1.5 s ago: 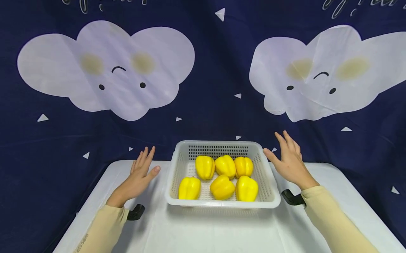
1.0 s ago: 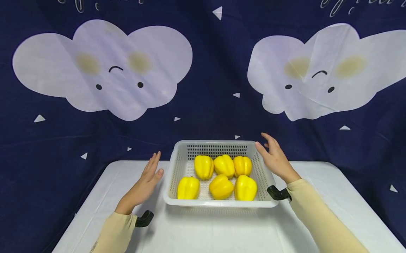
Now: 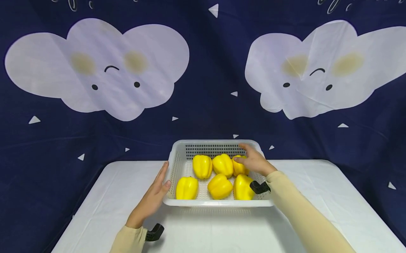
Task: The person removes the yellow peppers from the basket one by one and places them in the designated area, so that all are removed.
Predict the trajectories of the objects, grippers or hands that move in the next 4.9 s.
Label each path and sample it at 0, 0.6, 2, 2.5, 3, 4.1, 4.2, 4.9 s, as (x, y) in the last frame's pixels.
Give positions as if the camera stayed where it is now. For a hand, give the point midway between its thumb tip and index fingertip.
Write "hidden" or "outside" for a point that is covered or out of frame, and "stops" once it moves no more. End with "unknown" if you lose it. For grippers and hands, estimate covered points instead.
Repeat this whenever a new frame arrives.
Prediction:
yellow bell pepper: (240, 167) (240, 167) (238, 164) (237, 163) (237, 163) (244, 156) (245, 156) (254, 152)
left hand: (169, 172) (175, 177) (177, 181) unknown
right hand: (238, 151) (235, 158) (237, 163) (236, 162) (238, 162) (245, 156) (246, 155) (256, 152)

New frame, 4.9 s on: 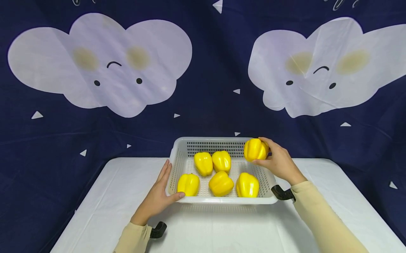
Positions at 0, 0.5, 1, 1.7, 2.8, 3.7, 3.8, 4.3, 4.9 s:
yellow bell pepper: (256, 150) (263, 150) (269, 149) (274, 148) (277, 155) (277, 162) stops
right hand: (258, 150) (266, 149) (272, 148) (278, 148) (279, 155) (278, 161) stops

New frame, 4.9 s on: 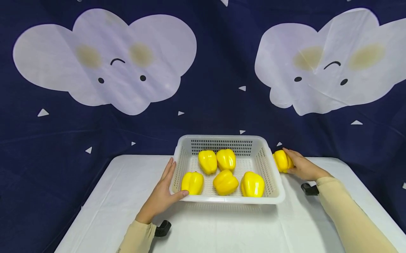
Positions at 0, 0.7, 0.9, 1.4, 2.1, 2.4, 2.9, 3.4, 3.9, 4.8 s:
right hand: (286, 159) (288, 148) (285, 145) (271, 140) (248, 140) (241, 141) (233, 143) (229, 149) (230, 157) (229, 160)

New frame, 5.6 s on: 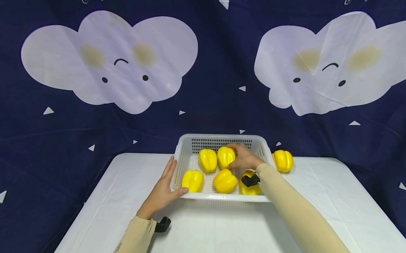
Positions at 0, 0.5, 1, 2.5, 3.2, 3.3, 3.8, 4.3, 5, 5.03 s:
yellow bell pepper: (226, 157) (228, 153) (235, 150) (264, 148) (278, 147) (280, 148) (289, 149) (297, 151) (305, 155) (305, 155)
right hand: (227, 157) (228, 152) (235, 148) (267, 148) (281, 148) (283, 148) (293, 149) (301, 151) (308, 155) (308, 155)

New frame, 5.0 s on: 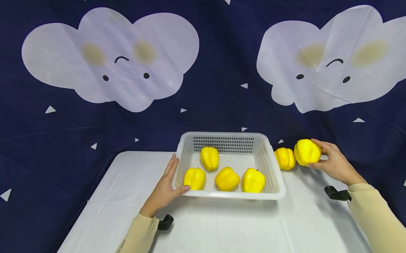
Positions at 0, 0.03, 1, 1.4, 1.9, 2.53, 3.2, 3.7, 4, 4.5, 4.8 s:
yellow bell pepper: (308, 153) (308, 152) (309, 158) stops
right hand: (310, 152) (311, 153) (312, 158) (312, 160) (311, 161) (311, 160) (312, 157) (308, 150) (299, 146) (274, 141) (260, 139)

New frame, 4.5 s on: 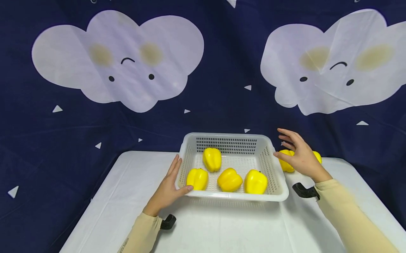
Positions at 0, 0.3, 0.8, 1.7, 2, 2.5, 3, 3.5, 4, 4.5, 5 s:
yellow bell pepper: (212, 160) (212, 160) (212, 160) (212, 160) (212, 160) (212, 160) (212, 159) (212, 159) (211, 158) (211, 154) (216, 147)
right hand: (277, 142) (263, 140) (239, 138) (217, 145) (215, 149) (213, 156) (213, 158) (213, 159) (213, 159) (213, 154) (218, 147)

